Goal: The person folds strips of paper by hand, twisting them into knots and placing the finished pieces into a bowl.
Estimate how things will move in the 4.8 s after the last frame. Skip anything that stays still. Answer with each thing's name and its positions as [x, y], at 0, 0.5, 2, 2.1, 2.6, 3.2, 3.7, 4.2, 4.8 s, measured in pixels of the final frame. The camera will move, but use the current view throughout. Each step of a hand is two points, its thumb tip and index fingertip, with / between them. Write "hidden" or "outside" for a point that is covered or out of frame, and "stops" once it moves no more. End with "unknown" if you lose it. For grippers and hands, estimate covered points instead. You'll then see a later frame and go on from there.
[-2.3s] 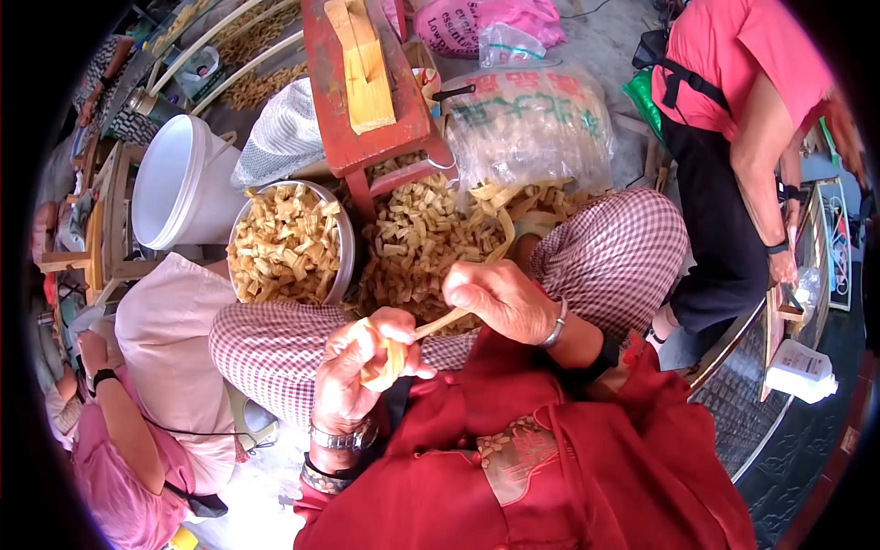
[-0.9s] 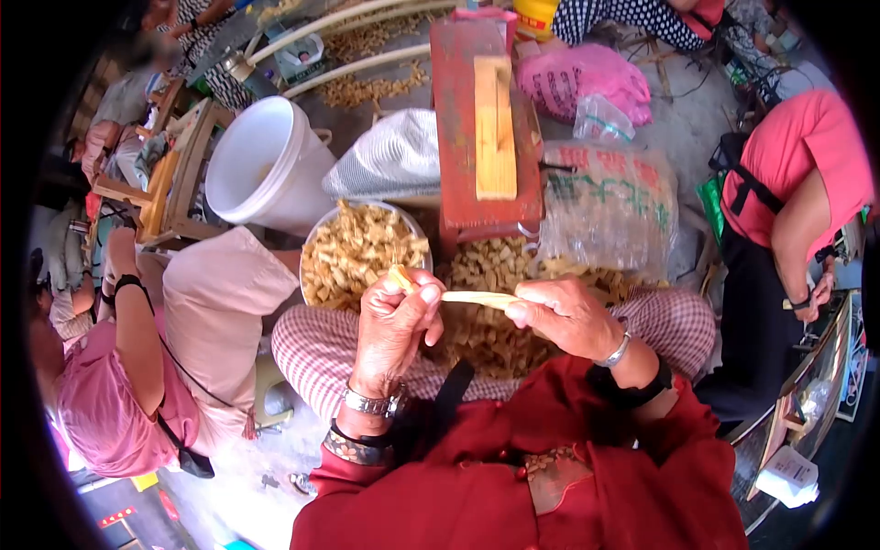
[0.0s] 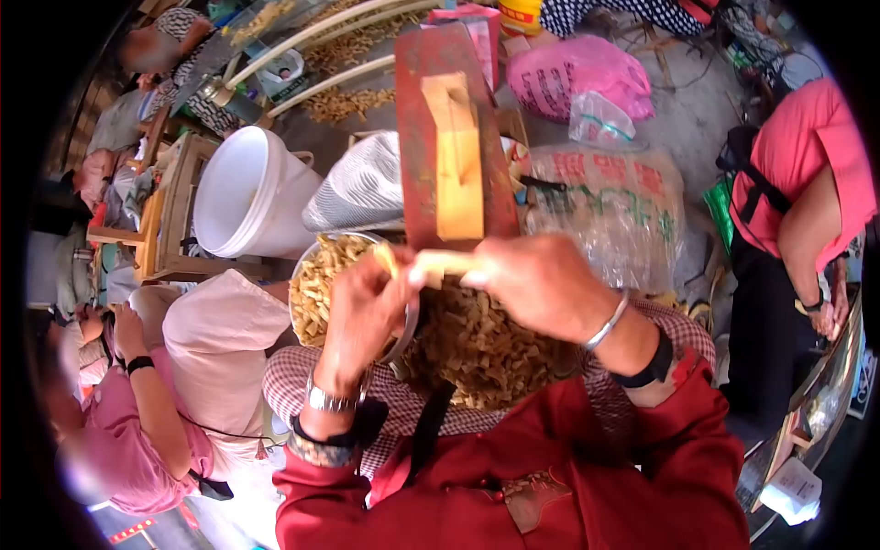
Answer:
long pale yellow strip: [443, 261] [474, 376] [447, 393] [449, 387] [460, 361] [428, 356] [439, 339] [456, 226] [483, 179]
left hand: [421, 268]/[421, 268] [475, 329]/[489, 326] [463, 406]/[453, 353] [467, 393]/[453, 341] [382, 363]/[440, 361] [365, 334]/[408, 333] [406, 328]/[418, 324] [404, 217]/[413, 220] [407, 176]/[410, 185]
right hand: [475, 279]/[470, 267] [442, 485]/[421, 461] [451, 361]/[444, 364] [453, 357]/[444, 356] [513, 286]/[508, 306] [460, 360]/[483, 371] [463, 343]/[480, 350] [511, 225]/[529, 230] [506, 194]/[521, 196]

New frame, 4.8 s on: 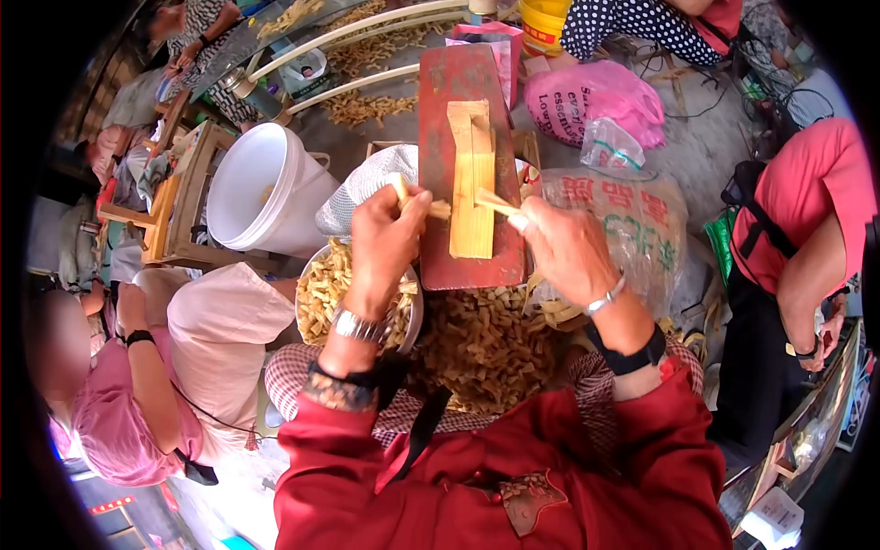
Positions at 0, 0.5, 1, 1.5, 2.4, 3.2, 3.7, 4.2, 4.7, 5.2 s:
long pale yellow strip: [498, 205] [471, 355] [451, 314] [442, 337] [448, 374] [461, 341] [453, 348] [465, 305] [480, 169] [506, 220]
left hand: [427, 194]/[428, 203] [475, 348]/[490, 347] [431, 330]/[445, 330] [432, 351]/[434, 347] [455, 367]/[453, 323] [372, 335]/[404, 340] [438, 336]/[443, 330] [423, 288]/[425, 289] [442, 158]/[442, 160] [423, 223]/[426, 229]
right hand: [518, 221]/[531, 224] [426, 443]/[433, 430] [435, 408]/[445, 402] [451, 344]/[450, 352] [458, 347]/[451, 350] [503, 316]/[510, 325] [468, 354]/[473, 361] [504, 308]/[524, 312] [521, 175]/[533, 180] [527, 228]/[534, 234]

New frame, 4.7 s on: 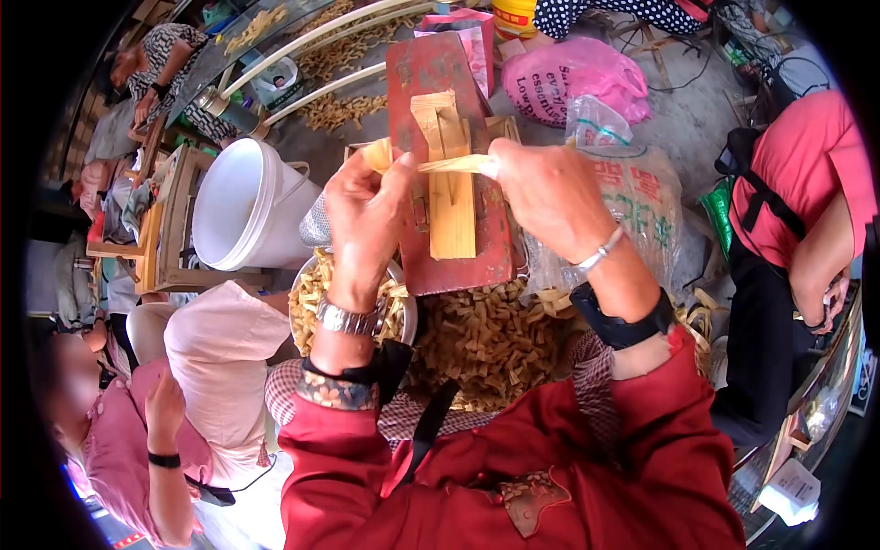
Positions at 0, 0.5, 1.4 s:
long pale yellow strip: [451, 165] [485, 216] [460, 327]
left hand: [408, 157]/[410, 159] [398, 229]/[403, 234] [446, 364]/[456, 359]
right hand: [496, 166]/[510, 170] [507, 222]/[516, 228] [434, 408]/[448, 401]

